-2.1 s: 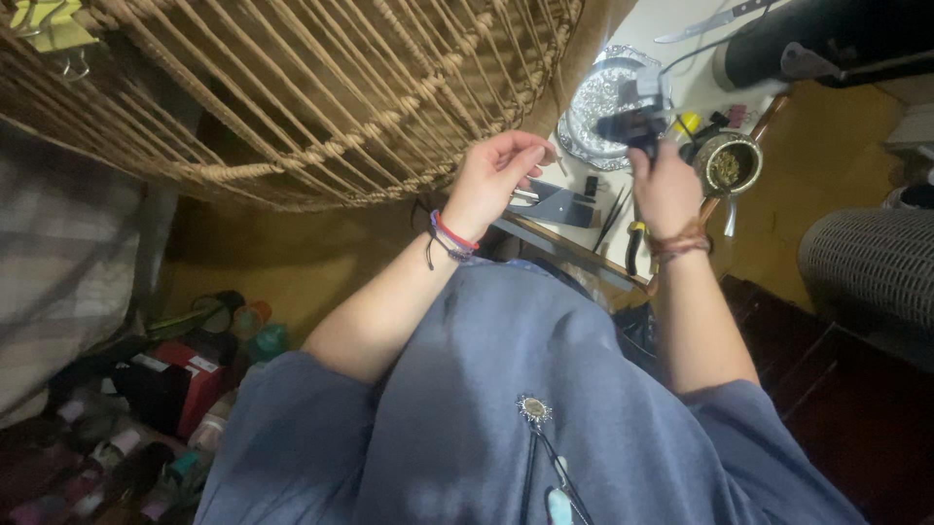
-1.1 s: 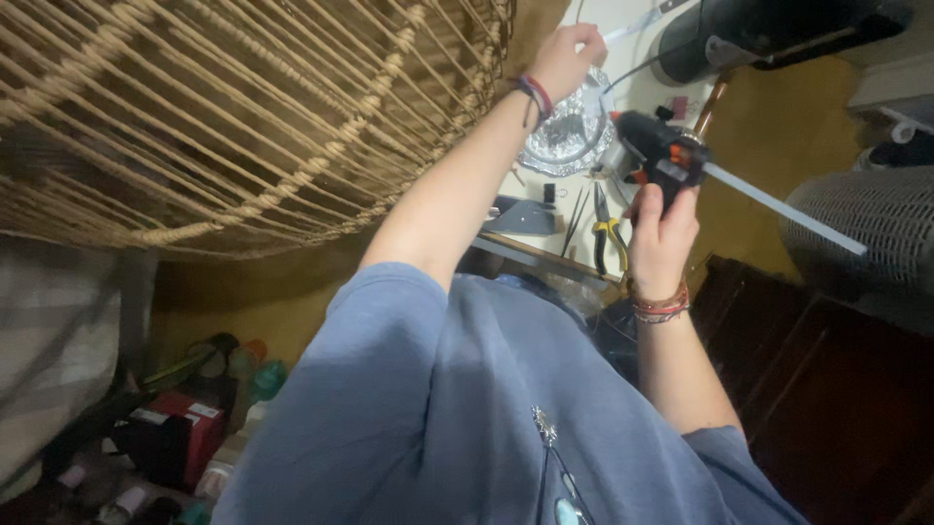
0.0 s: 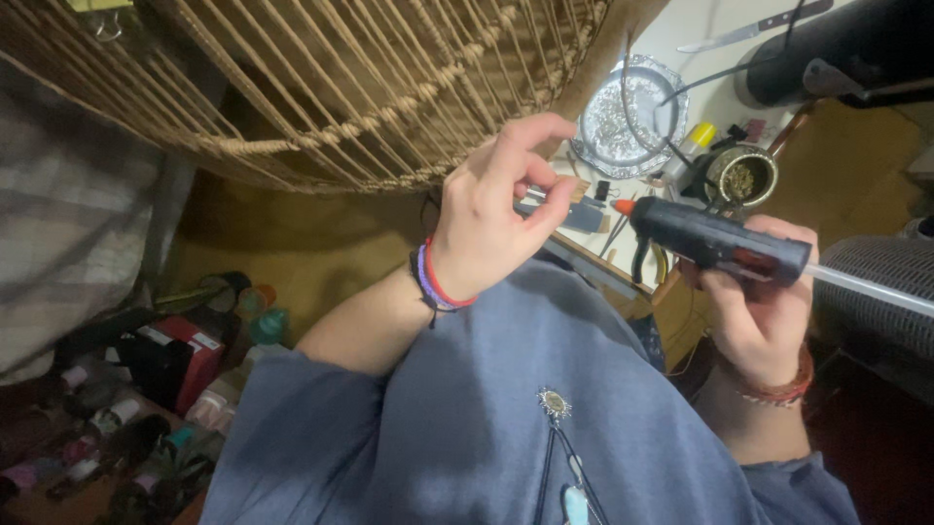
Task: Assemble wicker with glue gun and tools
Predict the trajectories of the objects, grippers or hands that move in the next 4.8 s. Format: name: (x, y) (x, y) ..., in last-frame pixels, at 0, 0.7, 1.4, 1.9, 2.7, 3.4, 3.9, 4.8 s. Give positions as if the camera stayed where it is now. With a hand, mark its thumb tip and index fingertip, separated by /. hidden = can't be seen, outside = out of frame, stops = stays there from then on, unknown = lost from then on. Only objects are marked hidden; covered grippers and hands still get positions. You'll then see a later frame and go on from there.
black hot glue gun: (715, 242) (683, 247) (676, 241) (675, 235) (681, 229) (594, 190) (587, 148) (537, 146)
small brown paper strip: (578, 188) (579, 204) (580, 202) (581, 202) (587, 200) (551, 169) (520, 167) (221, 133)
left hand: (569, 178)/(566, 139) (565, 193)/(566, 151) (567, 190)/(569, 149) (568, 191)/(570, 151) (575, 199)/(576, 153) (549, 159)/(554, 140) (513, 161)/(515, 148) (14, 116)/outside
right hand: (709, 268)/(750, 241) (683, 270)/(708, 245) (677, 268)/(686, 253) (677, 260)/(695, 236) (682, 252)/(698, 230) (610, 226)/(614, 194) (606, 179)/(602, 156) outside

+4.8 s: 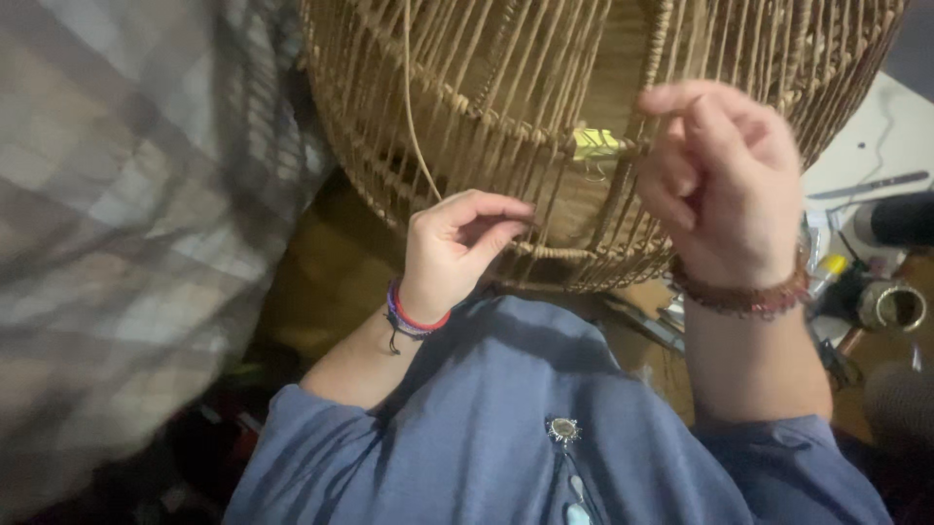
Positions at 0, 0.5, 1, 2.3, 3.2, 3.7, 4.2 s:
small brown paper strip: (688, 243) (518, 188) (564, 174) hidden (569, 178) (583, 218) hidden
loose tan wicker cord: hidden (598, 271) (564, 226) (580, 218) (559, 236) (551, 250) (608, 239)
left hand: (522, 223)/(526, 215) (524, 212)/(540, 197) (572, 250)/(569, 237) (570, 219)/(577, 241) (525, 220)/(511, 212) (555, 238)/(557, 217) (643, 301)/(641, 297)
right hand: (701, 111)/(650, 109) (575, 276)/(568, 278) (565, 275)/(553, 274) (579, 268)/(566, 262) (559, 273)/(550, 259) (560, 280)/(552, 265) (688, 331)/(664, 315)

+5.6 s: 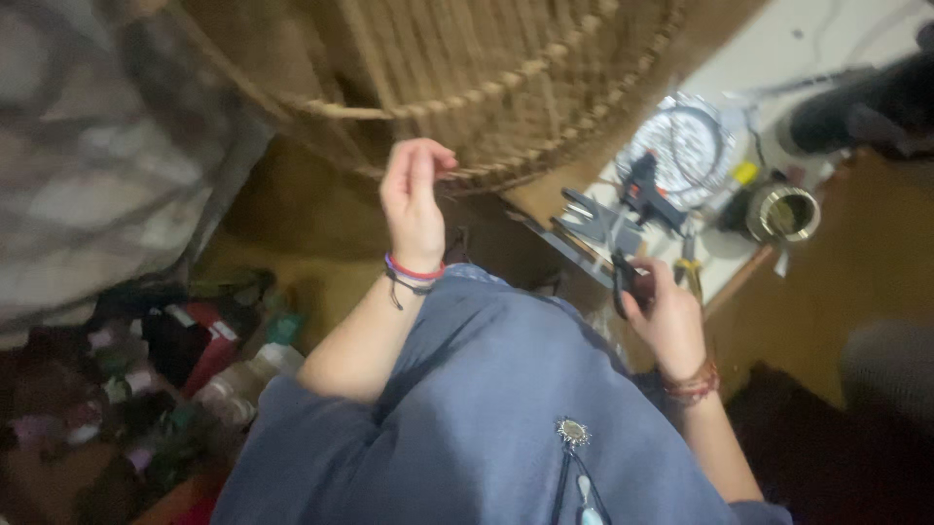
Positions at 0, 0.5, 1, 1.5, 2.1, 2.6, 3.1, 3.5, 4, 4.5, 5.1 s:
black-handled scissors: (625, 277) (392, 142) (364, 157) (362, 163) (374, 63) (393, 129) (379, 165) (379, 160) (471, 209) (624, 292) (655, 254)
small brown paper strip: hidden (89, 39) (89, 39) (206, 56) (196, 47) (206, 46) (211, 50) (214, 51) (230, 46) hidden hidden
loose tan wicker cord: (205, 28) (205, 28) (224, 135) (249, 133) (226, 114) (236, 122) (247, 128) (256, 133) (319, 155) hidden hidden
left hand: (421, 149)/(449, 158) (151, 80)/(173, 59) (216, 106)/(192, 77) (279, 89)/(277, 64) (294, 100)/(294, 67) (288, 101)/(292, 69) (291, 98)/(292, 70) (294, 98)/(294, 69) (282, 93)/(306, 68) (570, 222)/(569, 210) (645, 197)/(622, 179)
right hand: (623, 297)/(636, 265) (314, 184)/(343, 132) (253, 162)/(287, 134) (267, 154)/(294, 133) (250, 65)/(302, 46) (302, 134)/(319, 111) (286, 177)/(326, 156) (282, 171)/(319, 164) (406, 215)/(434, 191) (615, 306)/(637, 303) (678, 257)/(683, 242)

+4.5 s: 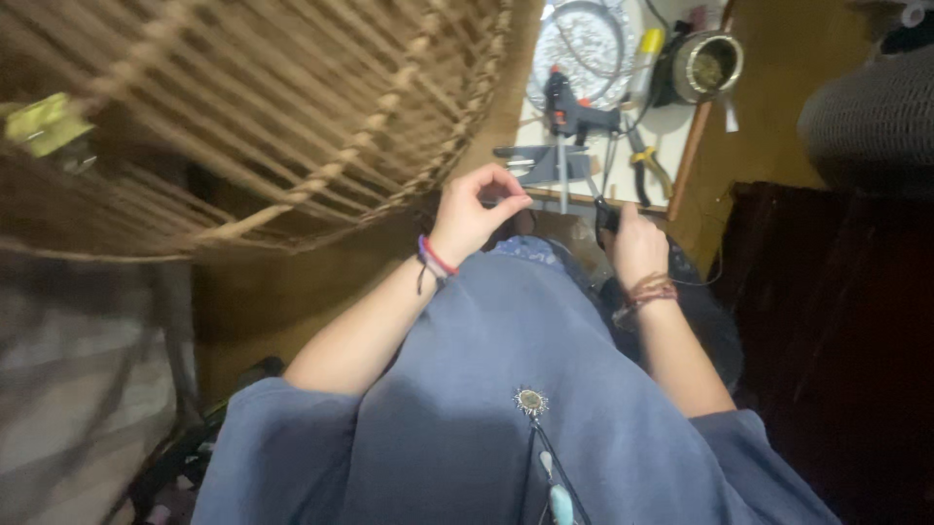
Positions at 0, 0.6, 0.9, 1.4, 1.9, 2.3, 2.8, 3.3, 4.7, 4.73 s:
black hot glue gun: (569, 106) (578, 104) (585, 86) (584, 72) (602, 12) (483, 70) (326, 141) (282, 170) (351, 142) (356, 139)
black-handled scissors: (603, 213) (612, 159) stops
small brown paper strip: hidden hidden hidden hidden hidden (5, 323) (104, 286) (8, 327) (29, 311) (31, 310)
loose tan wicker cord: hidden hidden hidden (11, 346) (163, 261) (224, 281) (258, 260) (235, 292) stops
left hand: (530, 200)/(523, 190) (576, 114)/(545, 108) (595, 100)/(567, 101) (466, 169)/(470, 167) outside (89, 286)/(45, 268) (190, 259)/(171, 234) (155, 291)/(132, 257) (166, 286)/(148, 252) (166, 285)/(149, 250)
right hand: (605, 236)/(623, 222) (637, 156)/(634, 140) (621, 106)/(617, 80) (593, 83)/(621, 84) (604, 50)/(645, 55) (506, 103)/(511, 53) (355, 167)/(368, 148) (282, 206)/(279, 163) (367, 177)/(350, 137) (373, 176)/(361, 141)

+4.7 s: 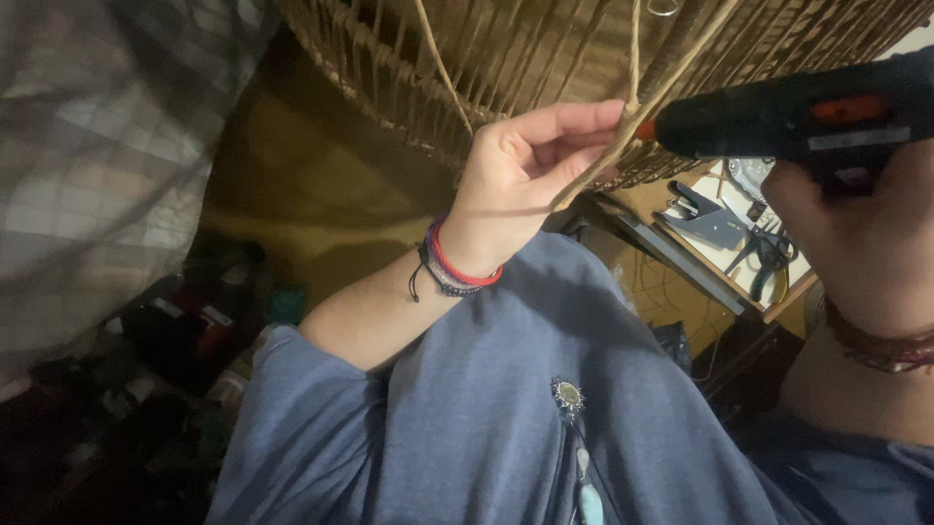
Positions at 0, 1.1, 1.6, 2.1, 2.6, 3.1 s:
black hot glue gun: (810, 120) (806, 131) (795, 136) (789, 135) (774, 151) (769, 158)
loose tan wicker cord: (566, 198) (557, 197) (549, 195) (545, 194) stops
right hand: (789, 161)/(828, 125) (794, 169)/(832, 129) (784, 167)/(825, 138) (779, 164)/(837, 134) (775, 174)/(847, 126) (765, 180)/(849, 140)

